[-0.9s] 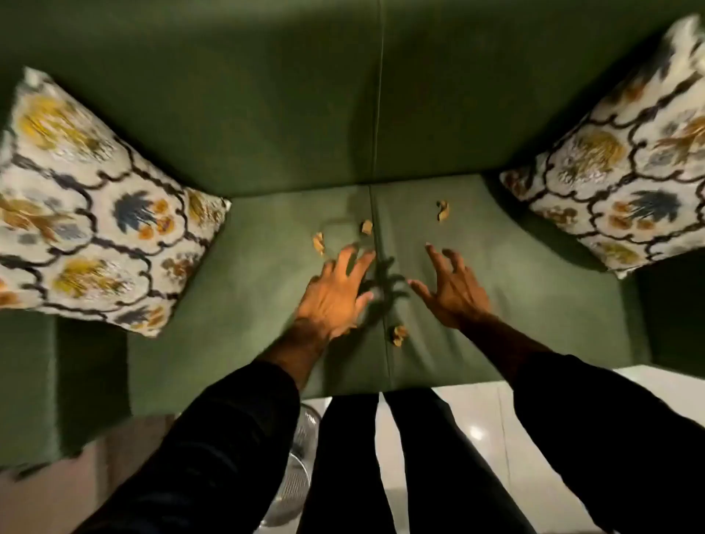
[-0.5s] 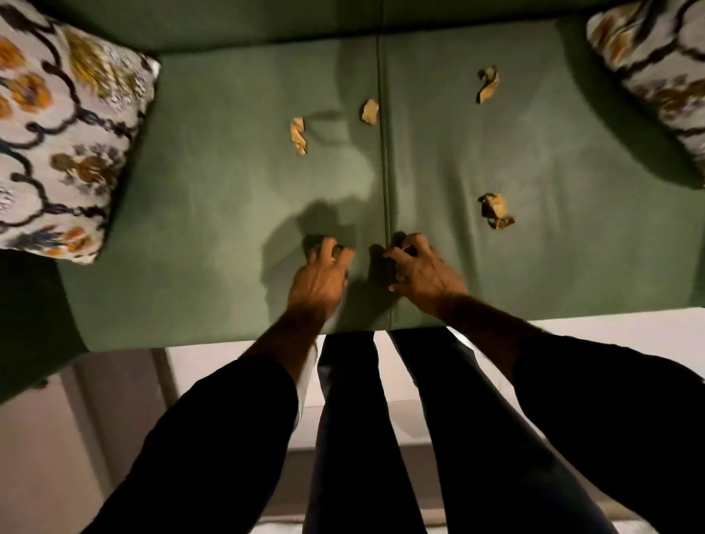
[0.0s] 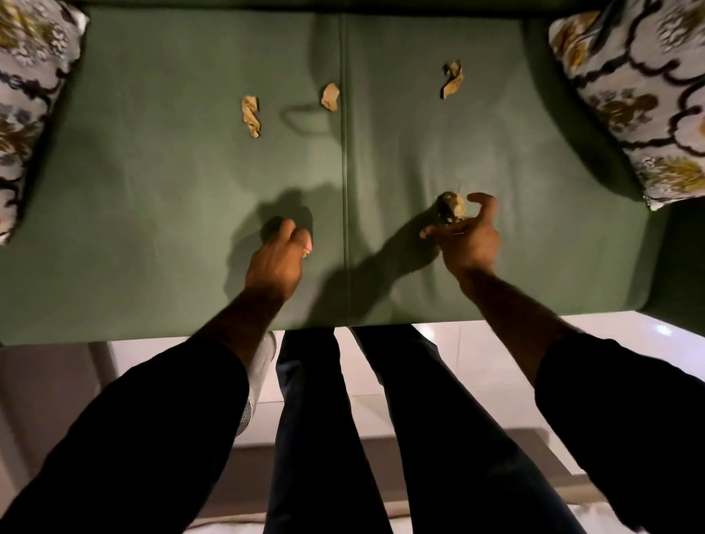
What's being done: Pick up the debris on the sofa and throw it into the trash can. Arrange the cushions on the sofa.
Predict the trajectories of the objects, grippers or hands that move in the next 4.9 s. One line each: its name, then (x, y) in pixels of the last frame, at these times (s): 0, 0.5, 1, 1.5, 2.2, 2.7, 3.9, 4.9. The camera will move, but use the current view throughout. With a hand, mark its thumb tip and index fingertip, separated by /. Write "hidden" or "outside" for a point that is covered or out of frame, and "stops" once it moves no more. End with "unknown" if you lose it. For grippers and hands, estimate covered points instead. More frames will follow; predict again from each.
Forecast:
floral patterned cushion: (28, 99) (28, 99) (28, 99) (28, 99) (28, 99) (28, 99) (28, 99) outside
large crumpled tan scrap: (452, 207) (425, 234) (218, 410) hidden hidden hidden hidden hidden
crumpled tan scrap: (400, 235) (439, 222) (206, 389) hidden hidden hidden hidden hidden
small tan scrap: (305, 253) (307, 276) hidden hidden hidden hidden hidden hidden
left hand: (298, 253)/(302, 250) (306, 278)/(310, 278) (208, 422)/(210, 409) (206, 428)/(191, 413) (309, 96)/(241, 78) (339, 108)/(336, 74) (154, 403)/(123, 392) (21, 32)/outside
right hand: (427, 230)/(464, 201) (424, 243)/(434, 231) (230, 405)/(229, 399) (244, 412)/(236, 392) (419, 96)/(451, 43) (438, 100)/(428, 92) (157, 366)/(148, 349) (255, 71)/outside

